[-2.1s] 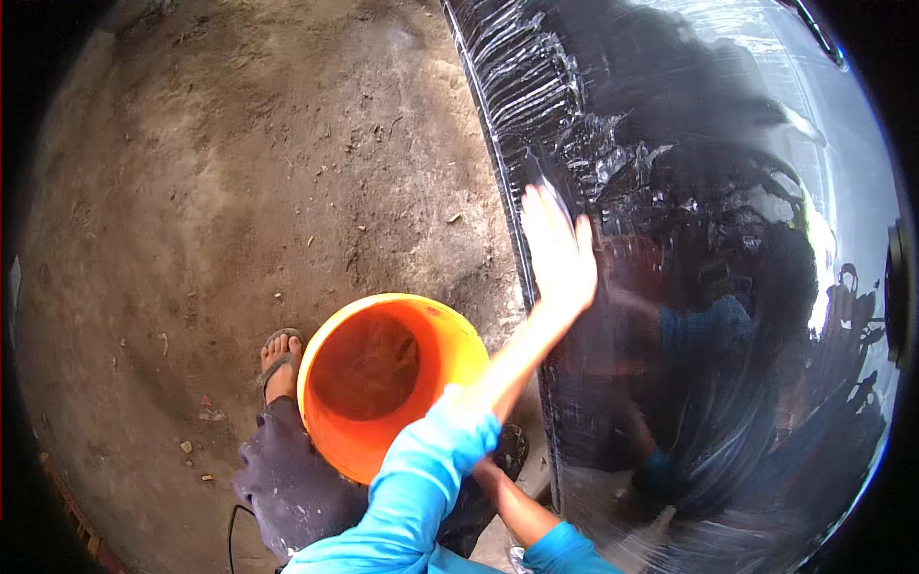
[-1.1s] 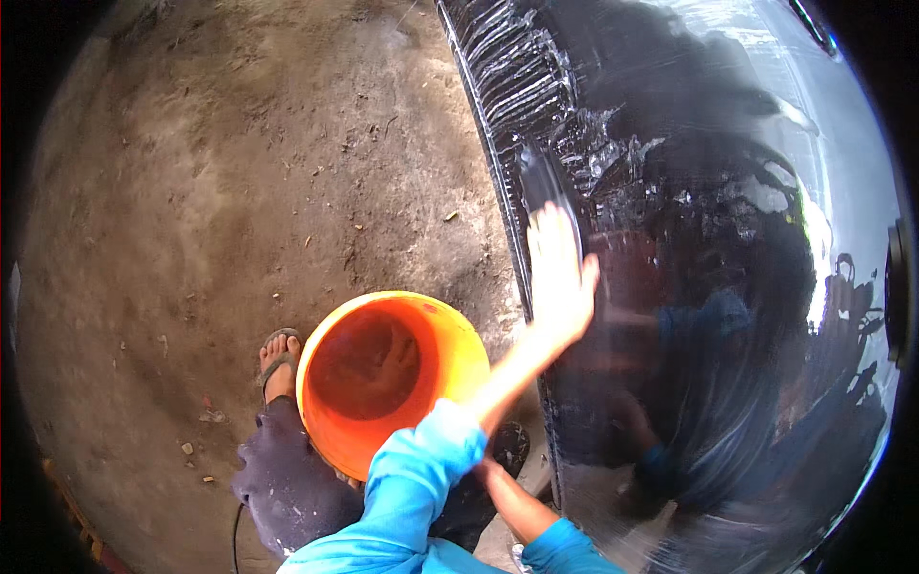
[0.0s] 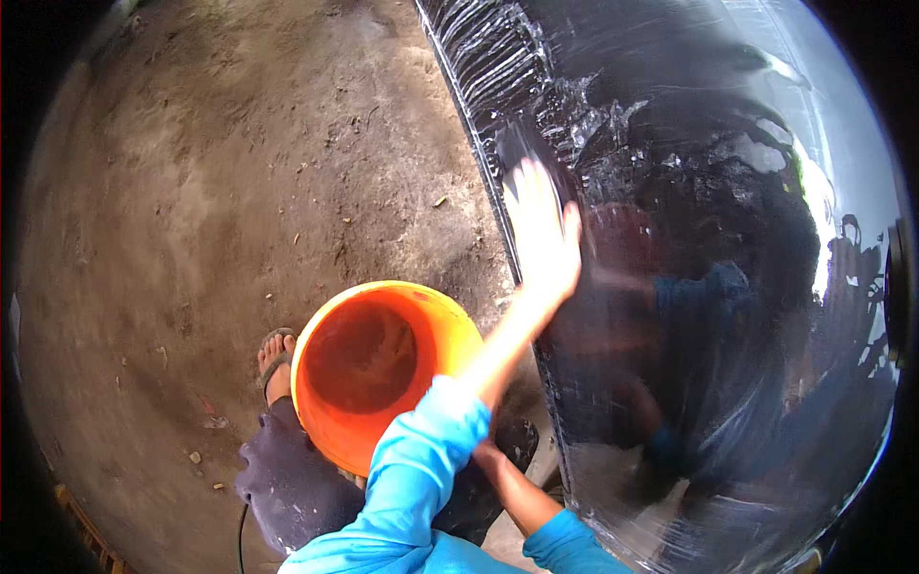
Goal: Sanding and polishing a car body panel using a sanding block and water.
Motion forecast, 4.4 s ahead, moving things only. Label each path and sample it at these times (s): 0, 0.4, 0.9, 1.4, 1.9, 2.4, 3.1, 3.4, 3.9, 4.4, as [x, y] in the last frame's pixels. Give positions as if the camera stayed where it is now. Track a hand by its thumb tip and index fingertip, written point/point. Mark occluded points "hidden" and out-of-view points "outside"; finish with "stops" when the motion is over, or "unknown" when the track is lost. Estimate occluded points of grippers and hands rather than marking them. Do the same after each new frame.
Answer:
sanding block wrapped in dark sandpaper: [533, 184] [497, 131] [524, 134] [550, 177] [598, 265] [587, 311] [564, 132] [592, 379] [570, 404] [592, 388]
left hand: [574, 218]/[543, 172] [550, 161]/[515, 120] [576, 184]/[538, 134] [594, 222]/[559, 167] [617, 297]/[590, 239] [632, 331]/[604, 271] [613, 186]/[577, 132] [627, 402]/[609, 350] [597, 416]/[577, 368] [637, 415]/[621, 355]
right hand: [476, 390]/[481, 378] [466, 378]/[463, 370] [452, 385]/[470, 369] [461, 394]/[471, 374] [470, 388]/[479, 372] [462, 393]/[471, 372] [467, 388]/[464, 375] [479, 414]/[474, 399] [491, 437]/[511, 419] [483, 431]/[506, 412]

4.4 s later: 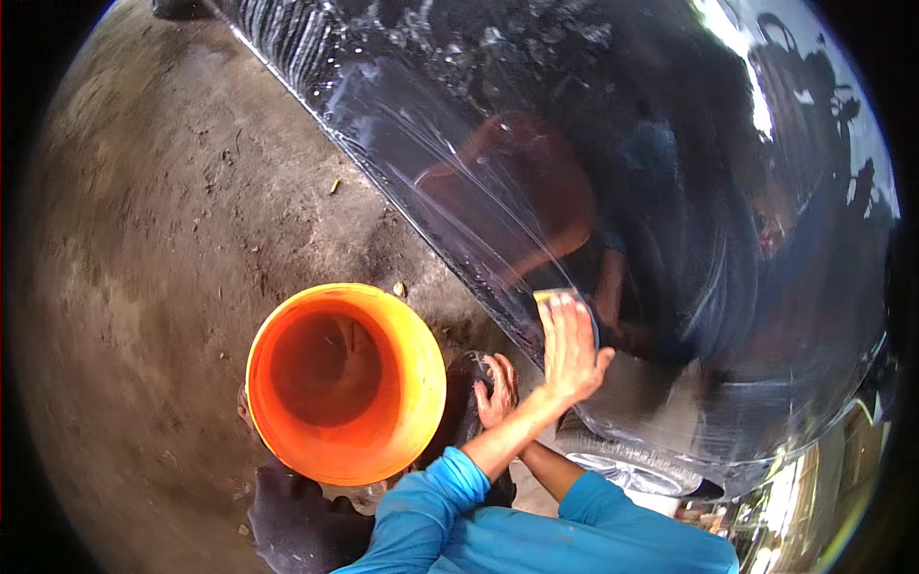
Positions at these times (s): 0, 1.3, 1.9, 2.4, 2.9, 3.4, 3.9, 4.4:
sanding block wrapped in dark sandpaper: [564, 314] [467, 106] [572, 293] [586, 291] [595, 317] [624, 345] [607, 314] [596, 259]
left hand: [625, 326]/[581, 270] [540, 144]/[475, 91] [628, 313]/[595, 255] [618, 313]/[592, 252] [622, 335]/[604, 285] [638, 373]/[621, 317] [626, 331]/[610, 276] [606, 278]/[581, 208]
right hand: [489, 383]/[504, 358] [508, 387]/[522, 365] [501, 382]/[517, 358] [505, 383]/[516, 361] [490, 380]/[510, 355] [501, 390]/[517, 368] [500, 385]/[515, 366] [493, 387]/[508, 363]

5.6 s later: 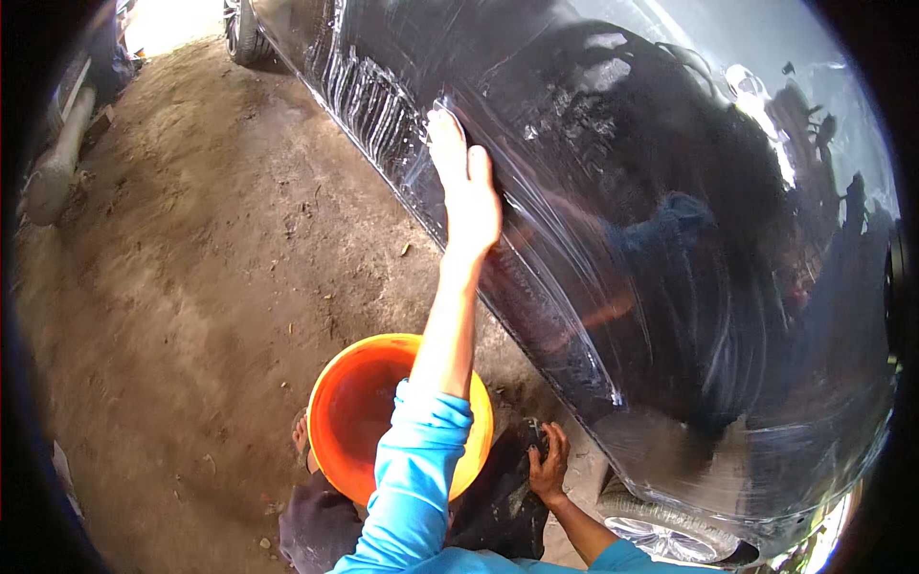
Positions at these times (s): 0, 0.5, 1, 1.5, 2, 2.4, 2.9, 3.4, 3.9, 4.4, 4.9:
sanding block wrapped in dark sandpaper: [445, 129] [385, 335] [367, 451] [289, 406] [311, 378] [366, 425] [388, 410] [392, 401] [758, 357] [664, 312] [678, 324]
left hand: [471, 150]/[437, 117] [379, 321]/[390, 311] [353, 463]/[346, 419] [274, 404]/[283, 380] [324, 382]/[326, 350] [363, 428]/[372, 407] [322, 443]/[308, 414] [302, 416]/[297, 392] [359, 360]/[359, 342] [378, 381]/[375, 354] [351, 373]/[352, 352]
right hand: [530, 446]/[544, 425] [414, 363]/[397, 365] [381, 376]/[363, 371] [818, 144]/[783, 92] [650, 304]/[646, 239] [414, 440]/[406, 381] [393, 404]/[385, 393] [392, 408]/[385, 399] [744, 403]/[746, 363] [647, 349]/[648, 304] [654, 353]/[659, 308]

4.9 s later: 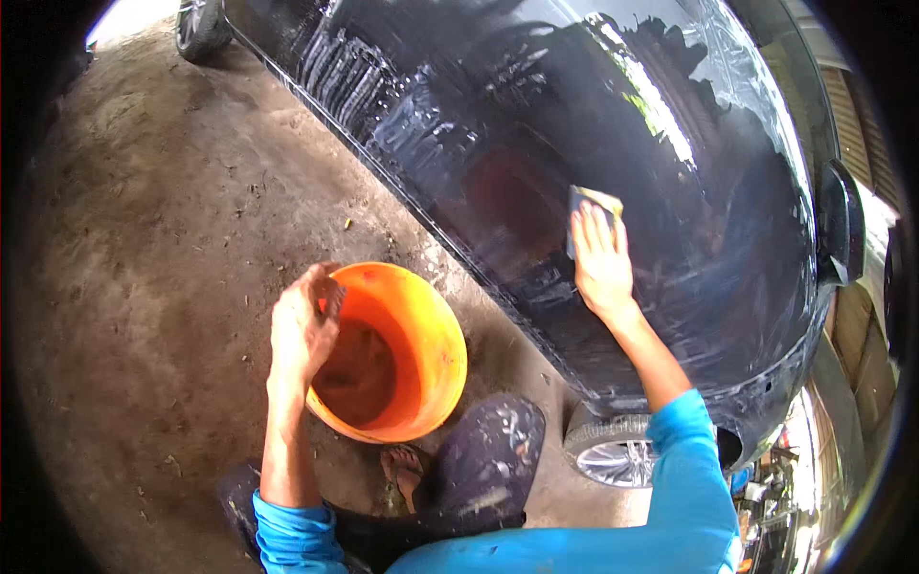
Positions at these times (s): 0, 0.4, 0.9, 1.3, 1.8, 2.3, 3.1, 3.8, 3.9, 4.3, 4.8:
sanding block wrapped in dark sandpaper: [593, 220] [505, 125] [584, 221] [591, 253] [579, 276] [526, 176] [643, 183] [509, 57] [505, 67] [548, 65] [539, 66]
left hand: [330, 293]/[329, 273] [337, 318]/[333, 294] [308, 305]/[303, 284] [277, 313]/[273, 291] [287, 320]/[284, 298] [272, 311]/[271, 291] [316, 318]/[311, 283] [300, 332]/[300, 296] [291, 335]/[291, 300] [300, 329]/[300, 297] [298, 330]/[299, 298]
right hand: [580, 247]/[575, 209] [501, 158]/[492, 120] [572, 251]/[569, 206] [570, 268]/[571, 225] [562, 302]/[566, 262] [522, 213]/[525, 170] [603, 202]/[623, 156] [492, 96]/[500, 53] [488, 106]/[497, 62] [525, 102]/[538, 57] [518, 100]/[525, 54]

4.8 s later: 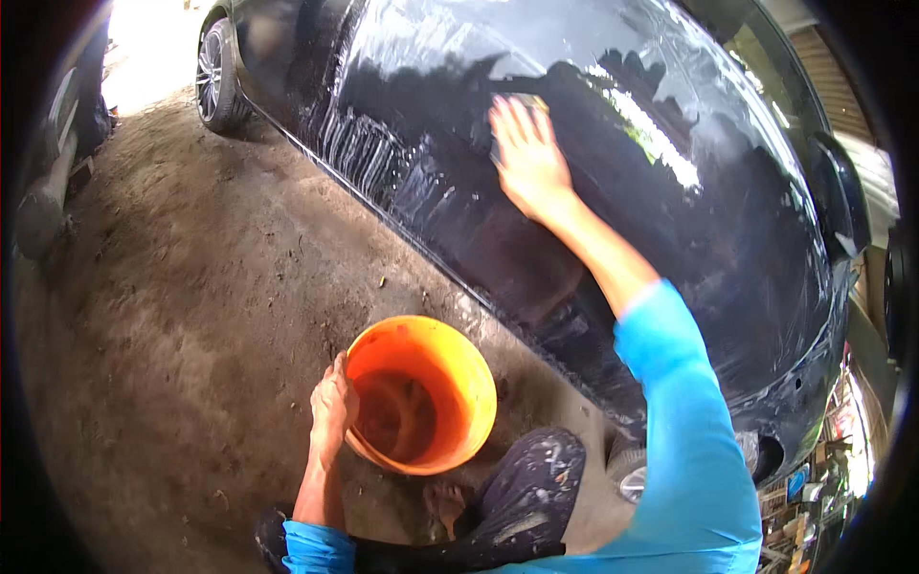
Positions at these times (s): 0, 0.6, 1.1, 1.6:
sanding block wrapped in dark sandpaper: [518, 122] [531, 120] [525, 205] [410, 354]
left hand: [342, 380]/[342, 353] [337, 375]/[336, 350] [340, 383]/[337, 353] [409, 378]/[388, 347]
right hand: [507, 158]/[504, 114] [518, 163]/[516, 120] [524, 235]/[514, 194] [417, 332]/[409, 333]

